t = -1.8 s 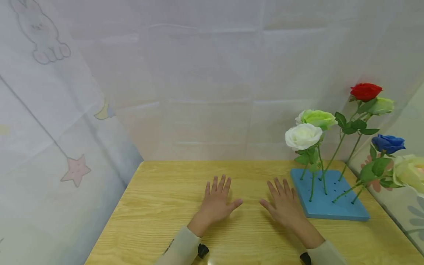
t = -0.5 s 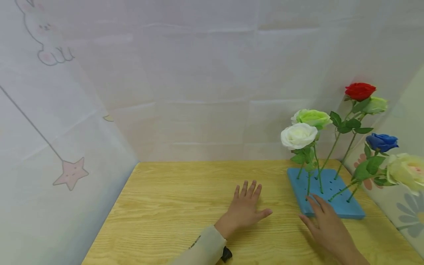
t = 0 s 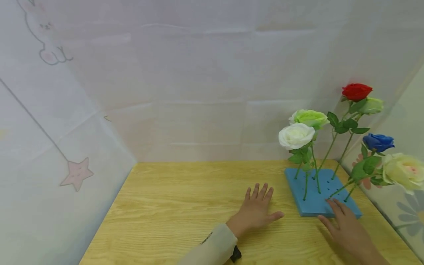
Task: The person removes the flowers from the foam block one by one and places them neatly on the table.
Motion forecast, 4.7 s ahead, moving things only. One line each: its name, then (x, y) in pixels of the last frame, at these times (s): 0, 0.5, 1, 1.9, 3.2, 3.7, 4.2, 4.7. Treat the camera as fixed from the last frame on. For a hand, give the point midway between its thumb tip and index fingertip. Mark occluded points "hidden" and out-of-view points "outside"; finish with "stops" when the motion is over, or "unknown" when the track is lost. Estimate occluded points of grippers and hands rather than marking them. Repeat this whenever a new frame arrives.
cream rose: (386, 174) (386, 174) (386, 174) (387, 175) (386, 176) (383, 176) (380, 176) (377, 177)
left hand: (272, 200) (286, 201) (295, 198) (298, 196) stops
right hand: (317, 209) (335, 212) (346, 209) (342, 204) stops

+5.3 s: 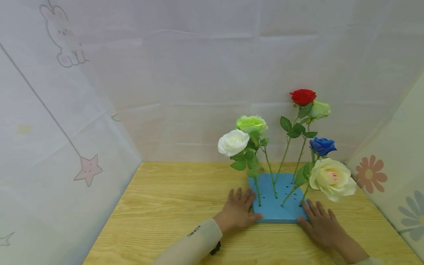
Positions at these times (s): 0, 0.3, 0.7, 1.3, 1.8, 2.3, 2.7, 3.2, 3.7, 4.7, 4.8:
white rose: (244, 158) (243, 157) (242, 157) (242, 157) (242, 157) (242, 157) (242, 157) (243, 159) (241, 159) (216, 151) (216, 153)

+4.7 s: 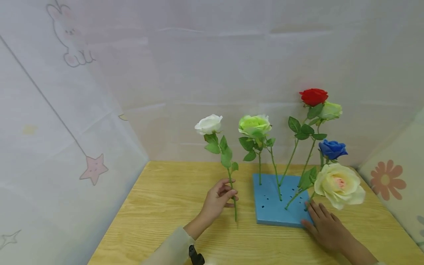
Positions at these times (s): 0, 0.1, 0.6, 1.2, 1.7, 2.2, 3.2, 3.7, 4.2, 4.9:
white rose: (221, 149) (221, 152) (227, 163) (233, 172) (237, 180) (241, 185) stops
left hand: (230, 186) (229, 187) (229, 194) (232, 199) (236, 204) (240, 206) (241, 207) (241, 201) (262, 199) (282, 200)

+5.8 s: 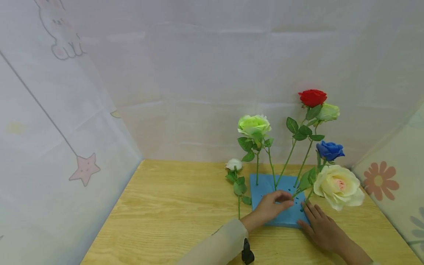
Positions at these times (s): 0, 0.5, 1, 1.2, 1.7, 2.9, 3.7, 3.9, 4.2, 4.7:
cream rose: (323, 187) (311, 170) (313, 160) (313, 153) (297, 155) (236, 163) (214, 161) (215, 163) (218, 166) (219, 175)
left hand: (288, 200) (287, 195) (289, 191) (288, 191) (275, 198) (228, 208) (212, 193) (213, 193) (216, 194) (215, 201)

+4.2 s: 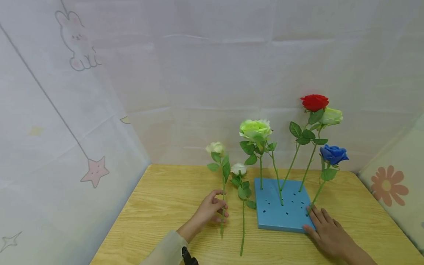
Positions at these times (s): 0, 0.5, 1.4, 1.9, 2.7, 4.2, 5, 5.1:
cream rose: (222, 169) (223, 179) (225, 187) stops
left hand: (220, 197) (220, 204) (221, 206) (222, 208) (224, 200) (299, 203) (312, 199) (313, 198)

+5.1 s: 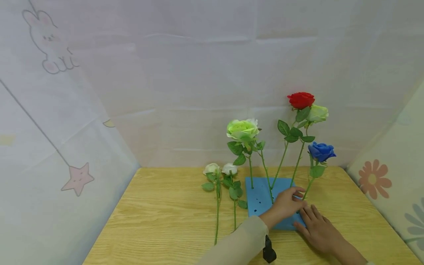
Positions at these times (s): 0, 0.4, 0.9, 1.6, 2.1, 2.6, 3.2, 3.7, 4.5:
blue rose: (317, 166) (323, 172) (318, 175) (321, 170) (307, 162) (281, 169) (235, 183) (207, 176) (197, 177)
left hand: (302, 196) (303, 199) (302, 198) (305, 192) (292, 198) (267, 205) (224, 214) (201, 207) (192, 200)

